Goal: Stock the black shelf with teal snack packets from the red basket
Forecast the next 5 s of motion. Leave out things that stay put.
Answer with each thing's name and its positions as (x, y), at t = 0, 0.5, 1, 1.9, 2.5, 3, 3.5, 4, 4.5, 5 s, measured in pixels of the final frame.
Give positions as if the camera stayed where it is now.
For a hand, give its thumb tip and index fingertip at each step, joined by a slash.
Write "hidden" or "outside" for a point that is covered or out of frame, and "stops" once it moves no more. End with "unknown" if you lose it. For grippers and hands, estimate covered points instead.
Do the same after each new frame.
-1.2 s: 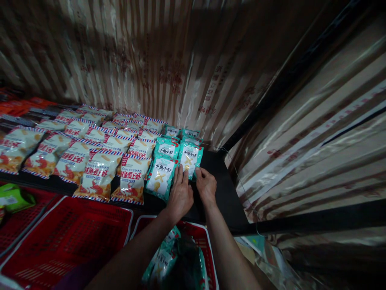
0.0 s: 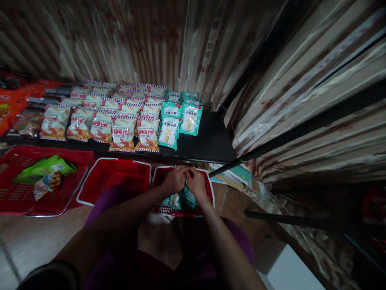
teal snack packet: hidden (178, 175) (179, 179) (182, 186) (188, 187) (188, 184) (188, 173) (188, 170) (192, 167) (192, 170)
left hand: (181, 176)/(188, 170) (178, 177)/(180, 174) (174, 173)/(176, 171) (186, 172)/(183, 175) (188, 181)/(191, 181) (188, 180)/(188, 182) (185, 170)/(187, 171) (185, 166)/(187, 164) (186, 170)/(184, 156) (186, 170)/(191, 167)
right hand: (186, 173)/(183, 171) (184, 176)/(184, 173) (188, 174)/(185, 174) (193, 174)/(191, 174) (197, 170)/(196, 173) (199, 169)/(197, 171) (197, 170)/(196, 168) (192, 176)/(192, 169) (196, 172)/(196, 165) (203, 172)/(199, 165)

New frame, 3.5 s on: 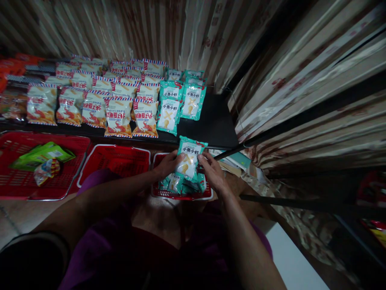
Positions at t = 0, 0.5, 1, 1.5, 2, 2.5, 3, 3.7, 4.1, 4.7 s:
teal snack packet: (189, 158) (189, 155) (193, 152) (193, 155) (190, 159) (193, 164) (189, 167) (183, 156) (188, 153) (185, 151)
left hand: (187, 155)/(188, 157) (187, 150)/(188, 149) (188, 155)/(185, 141) (187, 155)/(193, 152) (190, 163)/(195, 154) (192, 164)/(196, 157) (188, 155)/(190, 158) (181, 144)/(182, 150) (185, 148)/(187, 149) (183, 146)/(184, 146)
right hand: (199, 155)/(198, 153) (194, 161)/(193, 154) (198, 157)/(198, 151) (206, 157)/(202, 150) (209, 155)/(206, 152) (206, 152)/(204, 155) (202, 152)/(200, 157) (193, 160)/(191, 156) (195, 158)/(193, 155) (189, 168)/(189, 156)

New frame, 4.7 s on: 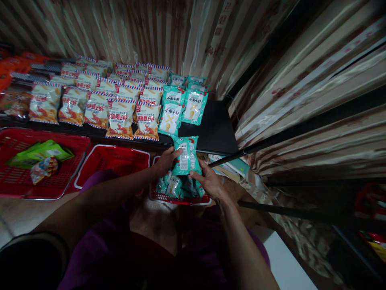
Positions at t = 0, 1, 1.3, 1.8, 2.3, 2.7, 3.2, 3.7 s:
teal snack packet: (185, 155) (196, 157) (199, 156) (198, 156) (199, 154) (200, 145) (201, 138) (203, 118)
left hand: (184, 150)/(185, 150) (186, 158)/(191, 152) (187, 162)/(190, 149) (189, 162)/(187, 154) (191, 163)/(190, 155) (192, 154)/(191, 147) (193, 146)/(193, 139) (193, 137)/(195, 122)
right hand: (189, 173)/(189, 161) (195, 167)/(196, 158) (196, 165)/(198, 158) (200, 163)/(201, 153) (201, 160)/(201, 152) (205, 155)/(206, 147) (206, 145)/(207, 140) (206, 125)/(207, 123)

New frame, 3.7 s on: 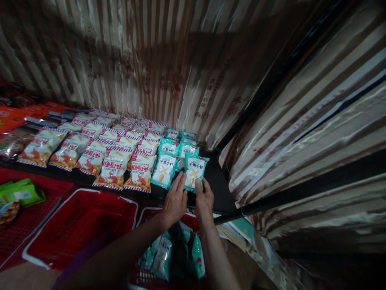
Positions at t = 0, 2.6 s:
teal snack packet: (194, 172) (186, 169)
right hand: (198, 180)/(199, 175) (208, 182)/(208, 168)

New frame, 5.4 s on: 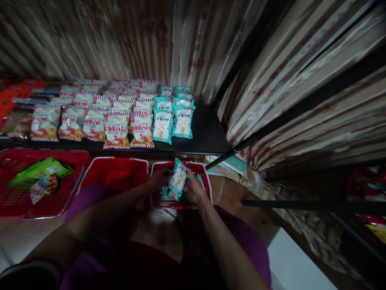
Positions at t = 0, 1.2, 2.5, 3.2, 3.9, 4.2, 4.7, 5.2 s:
teal snack packet: (178, 178) (180, 178) (182, 160) (184, 160) (189, 163) (189, 162) (194, 162) (195, 162)
left hand: (169, 179)/(172, 175) (180, 164)/(179, 165) (178, 159)/(181, 161) (181, 163)/(182, 163) (176, 167)/(178, 163) (175, 167)/(178, 165) (181, 169)/(184, 156) (182, 171)/(192, 161)

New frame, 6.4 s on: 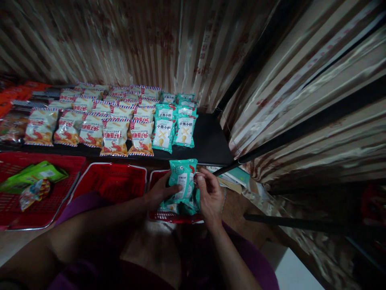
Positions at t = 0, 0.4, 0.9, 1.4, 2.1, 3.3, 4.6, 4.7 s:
teal snack packet: (182, 181) (183, 188) (180, 187) (178, 186) (181, 180) (188, 176) (188, 167) (189, 169)
left hand: (184, 188)/(183, 174) (181, 192)/(185, 177) (177, 176)/(181, 171) (175, 171)/(178, 172) unknown
right hand: (199, 178)/(200, 170) (197, 173)/(195, 172) (192, 173)/(191, 174) (191, 174)/(188, 172) (185, 179)/(185, 173) (195, 174)/(193, 169) (197, 179)/(200, 172) (200, 180)/(200, 172)

